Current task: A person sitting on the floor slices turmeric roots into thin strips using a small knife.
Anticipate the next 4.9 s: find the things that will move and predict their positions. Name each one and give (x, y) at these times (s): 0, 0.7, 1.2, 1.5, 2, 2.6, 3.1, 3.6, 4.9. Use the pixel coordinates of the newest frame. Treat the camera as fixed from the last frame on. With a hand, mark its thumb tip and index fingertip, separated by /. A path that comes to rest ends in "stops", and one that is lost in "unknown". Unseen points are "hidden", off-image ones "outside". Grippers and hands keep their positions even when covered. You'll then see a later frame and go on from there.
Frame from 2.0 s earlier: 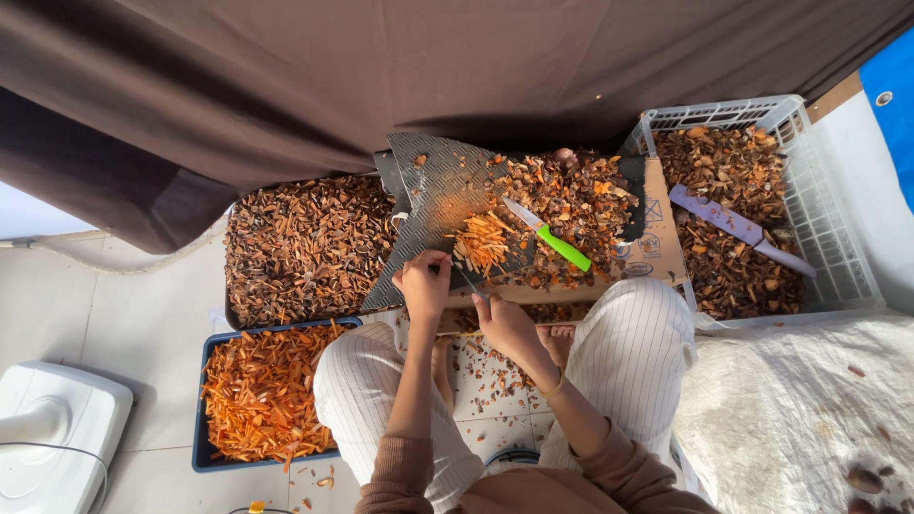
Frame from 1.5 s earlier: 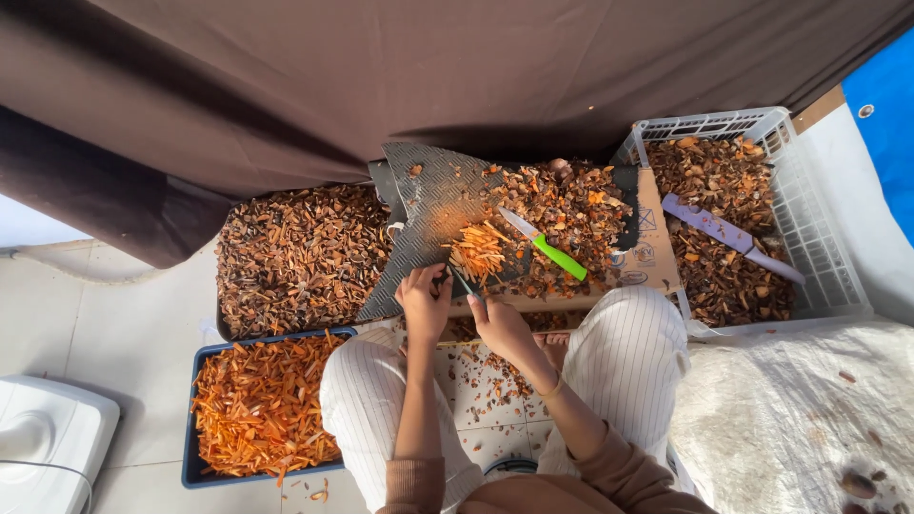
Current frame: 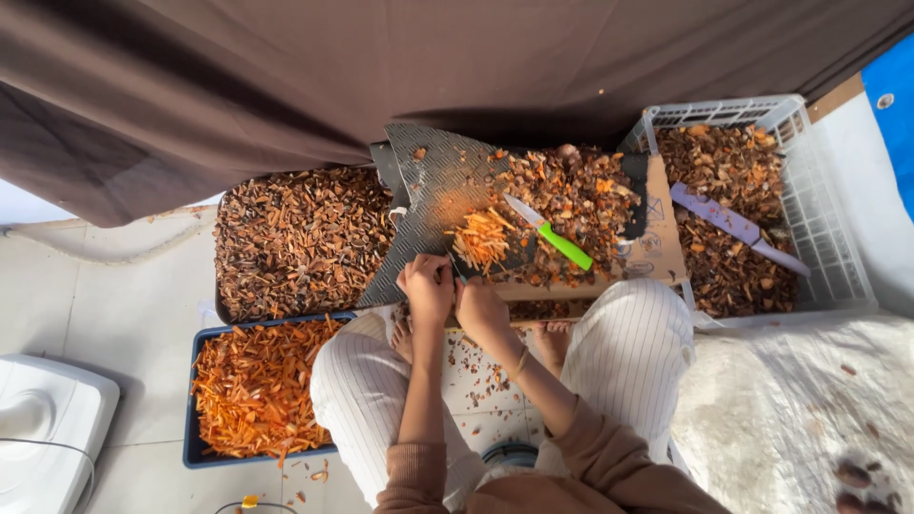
small light-blue knife: (457, 276) (471, 278) (471, 277) (483, 285) (495, 288) (499, 284) (499, 284) (490, 291) (452, 283)
left hand: (450, 268)/(450, 263) (441, 275)/(432, 254) (455, 270)/(445, 258) (450, 274)/(445, 259) (460, 273)/(453, 264) (458, 274)/(451, 264) (447, 270)/(444, 263) (445, 279)/(440, 270) (431, 272)/(436, 275)
right hand: (458, 279)/(472, 294) (468, 288)/(485, 300) (472, 288)/(489, 294) (476, 295)/(487, 292) (481, 308)/(487, 313) (484, 307)/(488, 313) (483, 311)/(488, 310) (478, 304)/(492, 326) (458, 286)/(466, 304)

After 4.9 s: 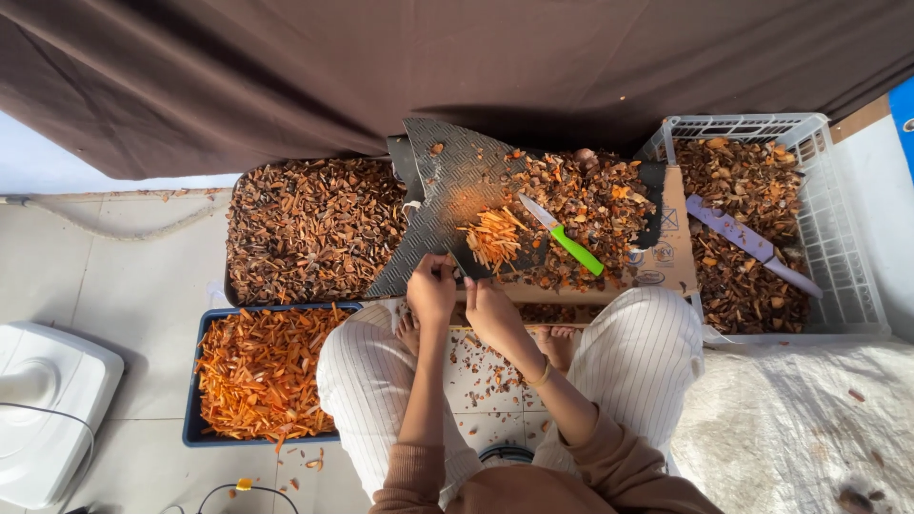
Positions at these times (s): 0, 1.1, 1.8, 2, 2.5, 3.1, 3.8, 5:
small turmeric root piece: (451, 268) (450, 262) (449, 255) (452, 248) (456, 249) stops
left hand: (444, 263)/(449, 266) (440, 268)/(444, 268) (438, 263)/(437, 253) (447, 260)/(444, 240) (459, 258)/(453, 247) (456, 257)/(454, 252) (453, 258)/(453, 257) (458, 260)/(459, 259)

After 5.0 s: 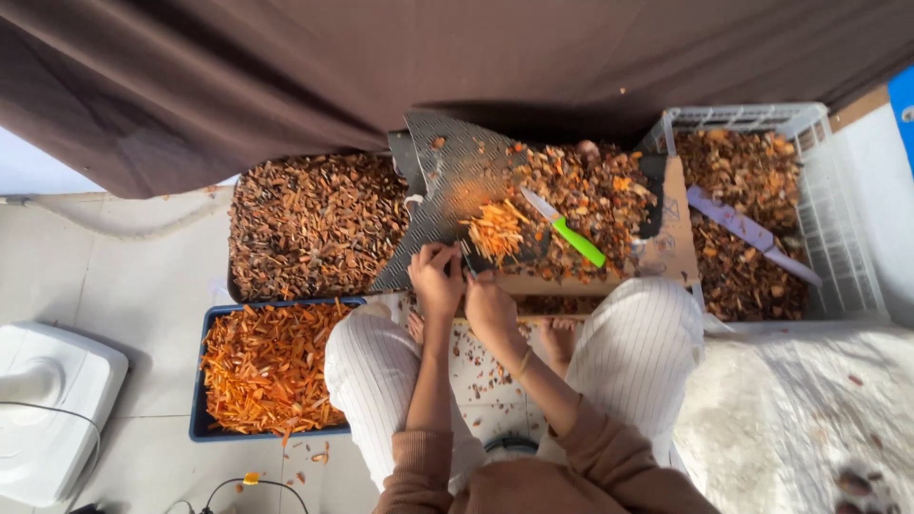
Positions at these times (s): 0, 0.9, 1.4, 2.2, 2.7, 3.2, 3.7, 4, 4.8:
left hand: (457, 255)/(458, 254) (453, 256)/(456, 246) (456, 260)/(459, 250) (462, 254)/(453, 240) (461, 255)/(457, 245) (461, 257)/(461, 249) (459, 253)/(455, 243) stops
right hand: (471, 276)/(482, 286) (473, 272)/(483, 288) (474, 277)/(480, 298) (487, 281)/(498, 299) (479, 273)/(491, 289) (472, 273)/(486, 289) (481, 276)/(493, 297) (481, 268)/(490, 288) (471, 260)/(485, 278)

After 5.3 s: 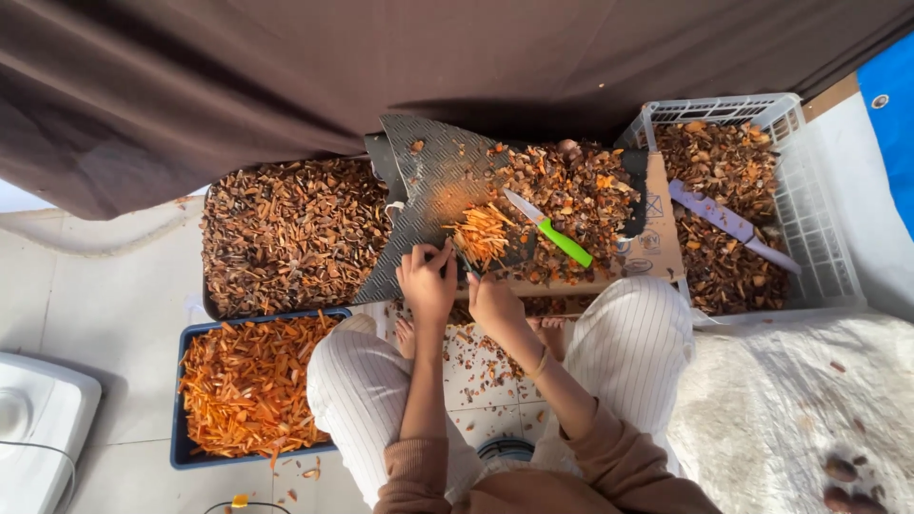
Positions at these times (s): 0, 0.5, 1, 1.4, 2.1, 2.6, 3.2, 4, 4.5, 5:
small turmeric root piece: (450, 247) (455, 244) (451, 242) (453, 244) (450, 240) (449, 240) (435, 233) (427, 259) (428, 255) (440, 255)
left hand: (447, 254)/(449, 241) (452, 252)/(454, 241) (451, 247)/(448, 239) (447, 248)/(448, 241) (447, 239)/(447, 238) (450, 244)/(441, 246) (443, 240)/(434, 239) (430, 263)/(423, 253) (430, 259)/(420, 248) (447, 267)/(440, 251)
right hand: (472, 275)/(487, 291) (470, 268)/(482, 289) (484, 259)/(490, 287) (470, 272)/(480, 293) (474, 272)/(484, 289) (473, 273)/(483, 287) (471, 272)/(476, 289) (468, 277)/(472, 286) (468, 274)/(475, 288) (465, 268)/(471, 288)

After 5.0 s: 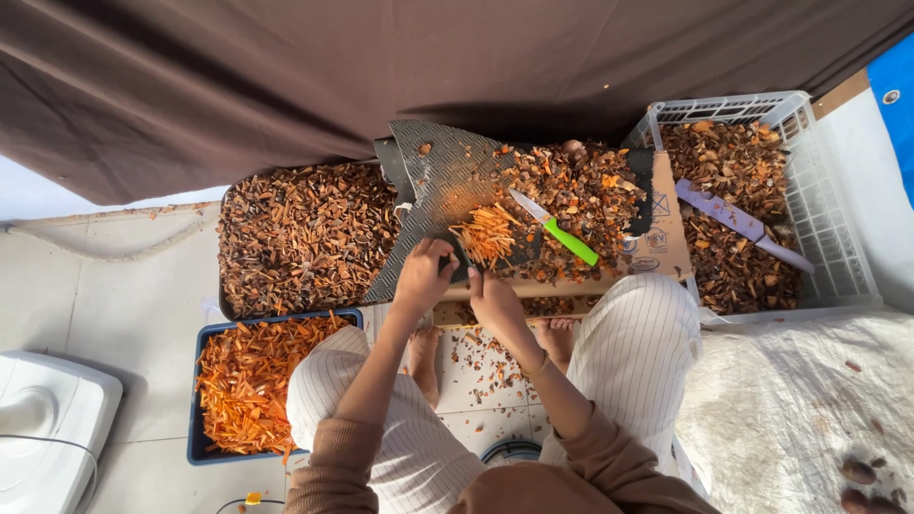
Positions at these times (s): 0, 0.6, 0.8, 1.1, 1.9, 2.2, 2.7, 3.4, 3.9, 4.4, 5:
right hand: (473, 269)/(480, 289) (475, 279)/(484, 299) (484, 277)/(489, 297) (485, 271)/(492, 289) (466, 274)/(465, 297) (466, 274)/(470, 297) (460, 275)/(473, 295) (458, 282)/(469, 302) (469, 282)/(478, 302) stops

